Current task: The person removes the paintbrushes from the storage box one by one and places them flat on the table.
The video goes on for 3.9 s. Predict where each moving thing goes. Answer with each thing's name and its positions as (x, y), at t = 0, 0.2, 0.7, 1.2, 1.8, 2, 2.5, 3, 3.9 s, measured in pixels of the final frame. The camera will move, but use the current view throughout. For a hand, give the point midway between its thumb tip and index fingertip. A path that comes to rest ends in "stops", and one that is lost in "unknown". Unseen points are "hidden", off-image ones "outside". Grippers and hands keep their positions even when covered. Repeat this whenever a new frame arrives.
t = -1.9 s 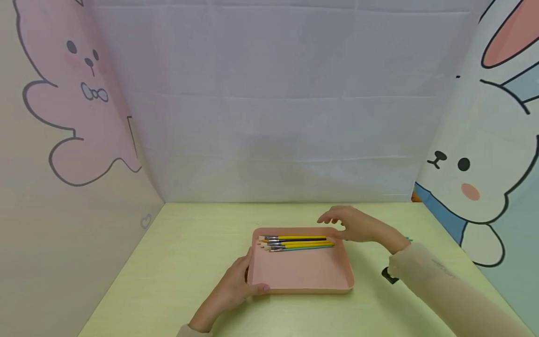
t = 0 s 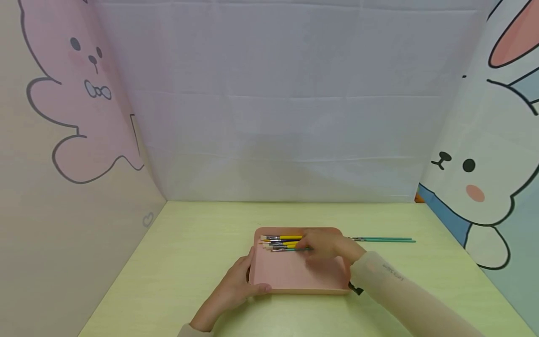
thin teal paintbrush: (302, 250) (302, 250) (303, 253) (303, 256) (304, 256) (304, 256) (304, 256) (307, 248) (344, 239)
right hand: (299, 255) (299, 255) (301, 257) (302, 258) (304, 254) (304, 253) (304, 252) (307, 245) (344, 238)

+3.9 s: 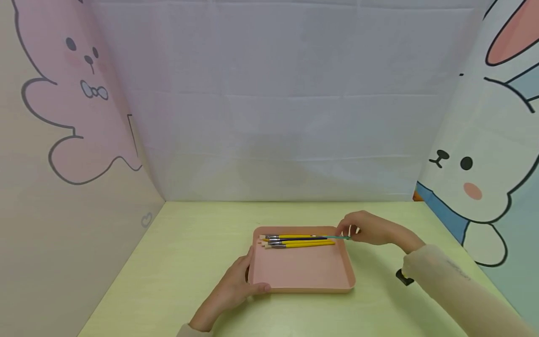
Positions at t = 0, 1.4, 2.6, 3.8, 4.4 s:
thin teal paintbrush: (342, 238) (380, 242) (380, 240) hidden (382, 241)
right hand: (342, 237) (378, 242) (377, 241) (338, 228) (311, 228)

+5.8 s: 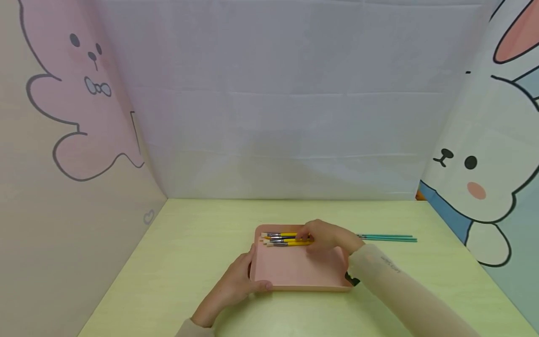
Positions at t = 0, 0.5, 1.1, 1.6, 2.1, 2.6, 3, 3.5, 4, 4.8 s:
yellow paintbrush: (301, 243) (301, 244) (302, 246) (305, 245) (315, 242) (338, 241) (358, 241) (374, 237) (384, 235) (386, 238)
right hand: (301, 246) (301, 247) (300, 246) (301, 243) (315, 240) (337, 241) (352, 241) (372, 238) (381, 236) (383, 239)

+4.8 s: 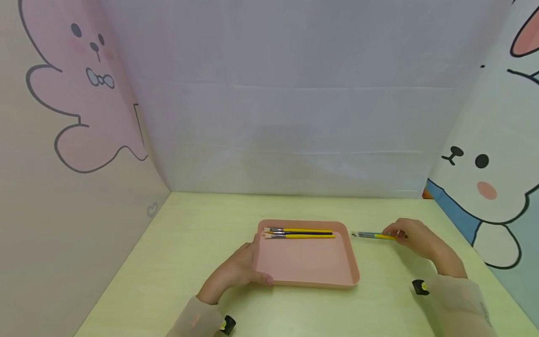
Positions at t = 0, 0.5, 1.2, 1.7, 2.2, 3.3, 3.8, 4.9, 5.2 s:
right hand: (387, 238) (385, 240) (386, 241) (386, 241) (385, 241) (382, 234) (370, 230) (308, 236) (301, 235)

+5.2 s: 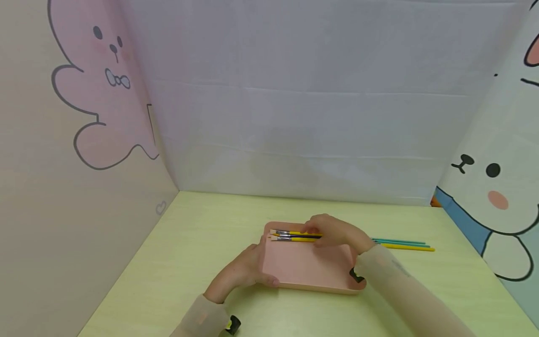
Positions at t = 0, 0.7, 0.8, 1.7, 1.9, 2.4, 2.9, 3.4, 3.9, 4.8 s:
yellow paintbrush: (306, 240) (306, 241) (307, 243) (308, 243) (308, 244) (308, 244) (309, 240) (319, 233) (332, 232) (362, 238)
right hand: (307, 238) (303, 242) (303, 243) (304, 242) (304, 241) (303, 242) (306, 237) (318, 232) (332, 233) (358, 240)

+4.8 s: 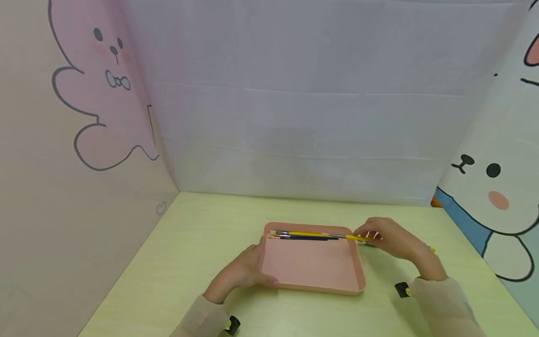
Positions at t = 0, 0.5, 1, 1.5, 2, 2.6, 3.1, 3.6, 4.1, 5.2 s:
yellow paintbrush: (362, 239) (375, 241) (387, 241) (392, 240) (398, 242) (401, 246) (400, 248) stops
right hand: (358, 240) (373, 240) (383, 240) (389, 241) (396, 244) (400, 247) (401, 249) (398, 251) (398, 250) (393, 245)

